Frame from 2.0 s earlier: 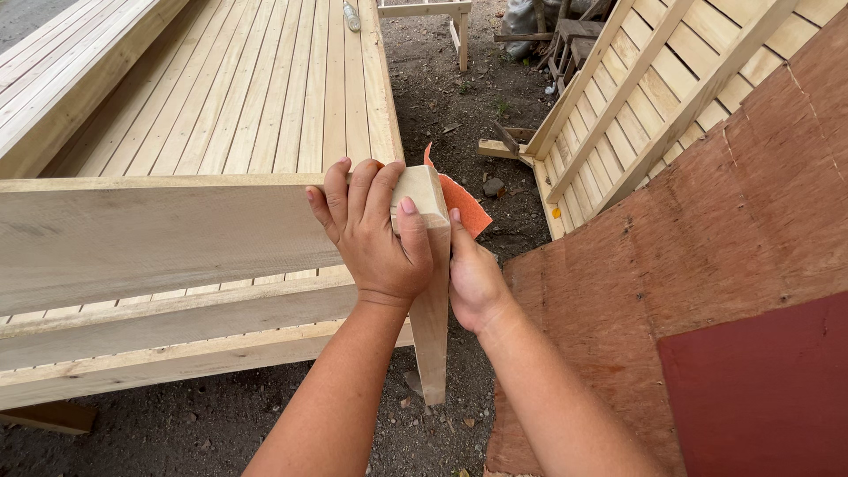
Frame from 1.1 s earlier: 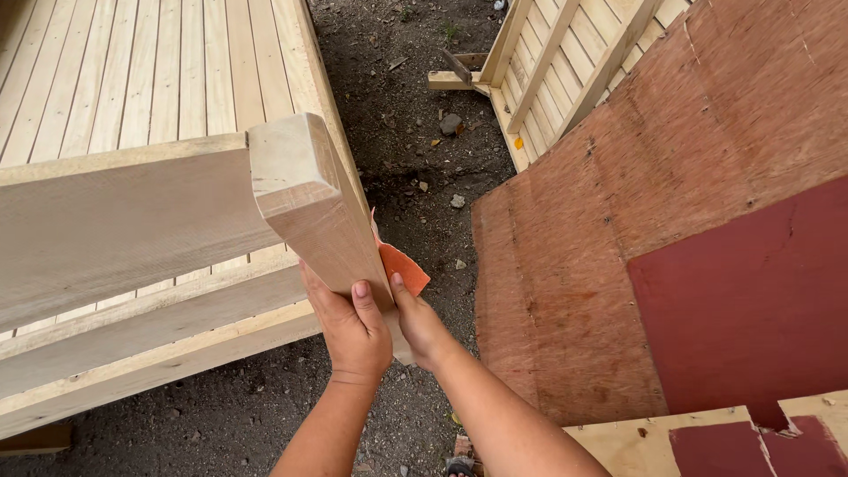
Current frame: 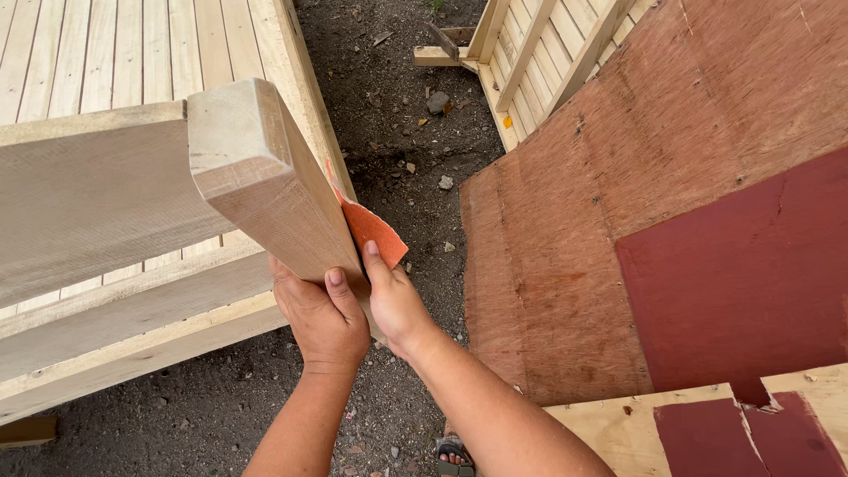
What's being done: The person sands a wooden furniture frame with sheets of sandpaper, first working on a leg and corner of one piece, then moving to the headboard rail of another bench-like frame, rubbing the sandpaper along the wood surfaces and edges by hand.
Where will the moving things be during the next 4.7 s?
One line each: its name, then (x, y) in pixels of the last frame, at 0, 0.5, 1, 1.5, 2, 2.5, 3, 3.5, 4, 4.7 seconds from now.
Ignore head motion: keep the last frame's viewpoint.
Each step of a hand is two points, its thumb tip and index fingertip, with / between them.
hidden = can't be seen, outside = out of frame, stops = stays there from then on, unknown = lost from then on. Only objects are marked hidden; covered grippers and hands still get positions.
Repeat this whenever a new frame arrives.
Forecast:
orange sandpaper sheet with white printed back: (370, 232) (371, 234) (365, 214) (375, 199) (369, 247) (384, 279) (353, 236) (384, 285) (362, 236) (371, 262)
left hand: (336, 268)/(282, 246) (337, 268)/(284, 243) (341, 266)/(290, 236) (342, 265)/(287, 236) (336, 267)/(288, 244) (329, 274)/(291, 248) (320, 292)/(288, 251) (314, 307)/(279, 266) (336, 310)/(336, 296) (364, 345)/(344, 310)
right hand: (371, 239)/(342, 241) (370, 237)/(344, 232) (366, 212)/(335, 196) (373, 203)/(335, 216) (368, 254)/(348, 234) (383, 286)/(366, 279) (340, 268)/(343, 218) (381, 284)/(369, 287) (361, 236)/(344, 225) (373, 271)/(360, 263)

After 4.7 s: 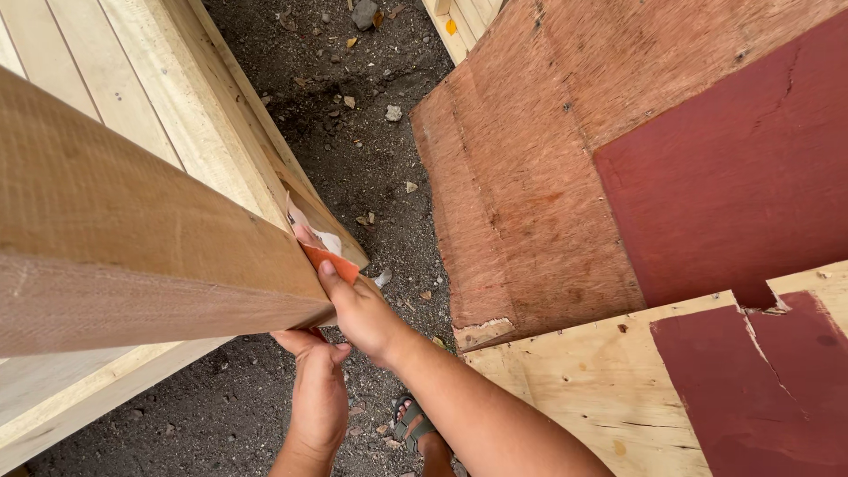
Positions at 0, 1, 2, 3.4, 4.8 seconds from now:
orange sandpaper sheet with white printed back: (322, 248) (334, 249) (342, 260) (345, 262) (343, 275)
left hand: (338, 349)/(303, 307) (334, 351)/(285, 304) (342, 352)/(290, 299) (346, 354)/(297, 304) (352, 351)/(315, 305)
right hand: (326, 264)/(307, 248) (335, 261)/(324, 276) (347, 273)/(337, 273) (353, 284)/(344, 285) (355, 297)/(349, 285)

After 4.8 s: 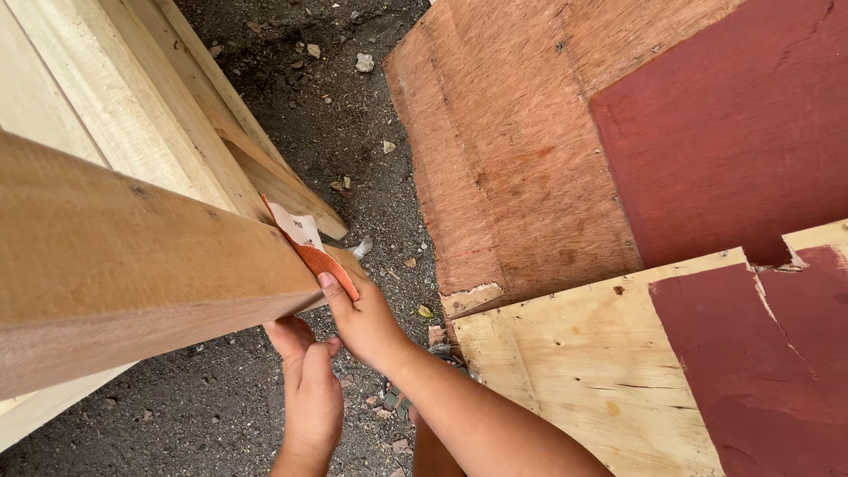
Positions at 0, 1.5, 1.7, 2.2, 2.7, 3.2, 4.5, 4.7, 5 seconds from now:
orange sandpaper sheet with white printed back: (311, 250) (318, 238) (315, 234) (298, 227) (319, 247) (352, 267) (346, 254) (333, 241) (327, 237)
left hand: (326, 342)/(278, 289) (326, 313)/(300, 269) (330, 310)/(301, 272) (322, 306)/(292, 271) (321, 306)/(292, 271) (320, 309)/(292, 273) (323, 317)/(297, 278) stops
right hand: (327, 275)/(320, 261) (334, 261)/(310, 244) (316, 248)/(289, 232) (310, 248)/(284, 227) (324, 262)/(300, 238) (354, 280)/(337, 260) (351, 267)/(337, 259) (341, 256)/(324, 251) (336, 254)/(321, 247)

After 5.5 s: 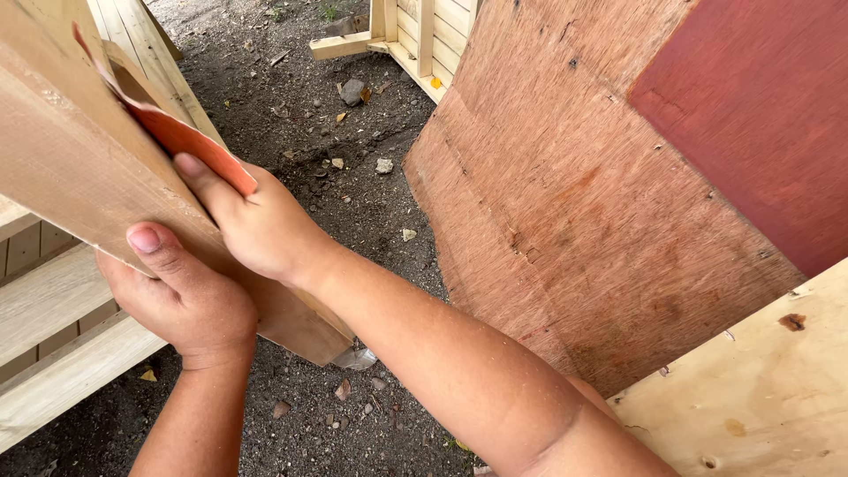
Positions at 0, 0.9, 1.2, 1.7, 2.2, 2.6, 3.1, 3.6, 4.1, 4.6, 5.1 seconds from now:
orange sandpaper sheet with white printed back: (179, 133) (312, 271) (237, 190) (280, 199) (331, 240) (349, 287) (327, 277) (326, 276) (356, 299) (308, 236) (397, 370)
left hand: (142, 233)/(139, 196) (117, 246)/(143, 199) (136, 236)/(148, 190) (158, 220)/(143, 188) (150, 222)/(142, 186) (150, 226)/(145, 189) (129, 244)/(134, 187) (130, 240)/(136, 188) (144, 230)/(141, 189) (150, 224)/(137, 188) (221, 255)/(169, 219)
right hand: (202, 176)/(179, 162) (316, 290)/(302, 277) (229, 215)/(205, 162) (267, 222)/(262, 183) (315, 242)/(307, 219) (326, 282)/(313, 263) (308, 275)/(293, 257) (307, 270)/(291, 256) (336, 297)/(323, 290) (292, 241)/(281, 207) (392, 376)/(403, 368)

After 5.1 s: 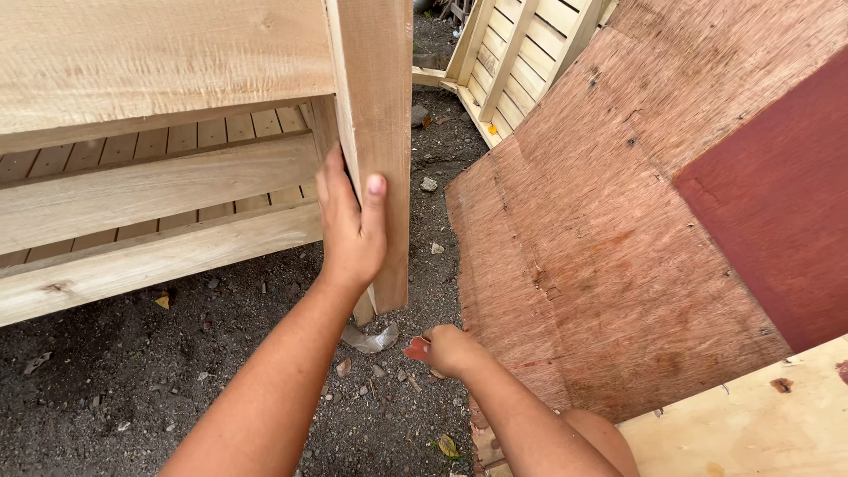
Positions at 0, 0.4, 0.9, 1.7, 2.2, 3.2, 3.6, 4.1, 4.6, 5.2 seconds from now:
orange sandpaper sheet with white printed back: (420, 350) (363, 349) (338, 188) (352, 272) outside hidden hidden hidden hidden hidden
left hand: (380, 181)/(334, 147) (351, 355)/(351, 343) (339, 158)/(361, 174) (358, 254)/(372, 264) outside unknown
right hand: (416, 353)/(424, 351) (369, 340)/(378, 325) (343, 175)/(412, 116) (354, 177)/(409, 123) (315, 123)/(401, 47) unknown

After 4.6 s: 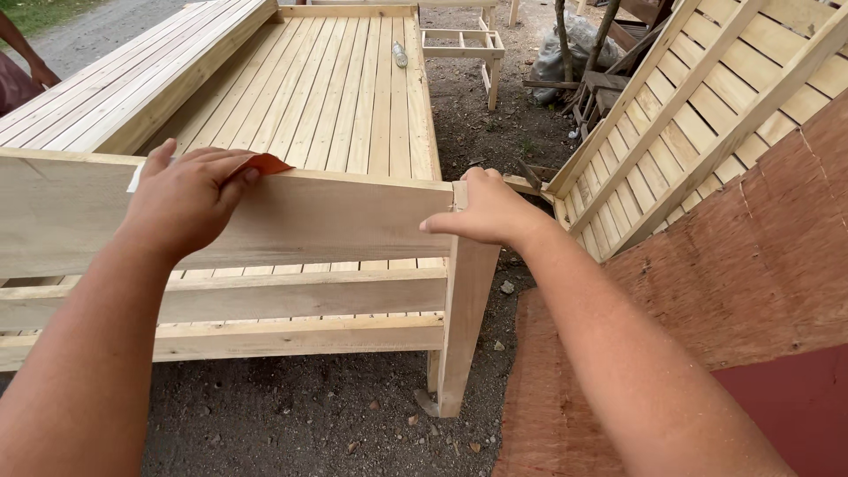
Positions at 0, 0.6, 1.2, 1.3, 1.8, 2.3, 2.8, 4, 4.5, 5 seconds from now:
orange sandpaper sheet with white printed back: (219, 168) (219, 164) (224, 167) (200, 166) (340, 185) outside outside (382, 188) (196, 171) (310, 165)
left hand: (256, 163)/(267, 153) (264, 170)/(281, 155) (266, 168)/(282, 158) (254, 163)/(263, 151) (375, 201)/(393, 175) (25, 168)/(48, 152) outside (415, 208)/(432, 183) (241, 206)/(262, 174) (333, 219)/(368, 199)
right hand: (429, 223)/(467, 192) (479, 181)/(474, 174) (482, 180)/(479, 168) (483, 179)/(481, 166) (426, 180)/(417, 137) (133, 214)/(159, 130) (133, 226)/(144, 151) (456, 224)/(455, 183) (502, 199)/(485, 180) (486, 200)/(477, 183)

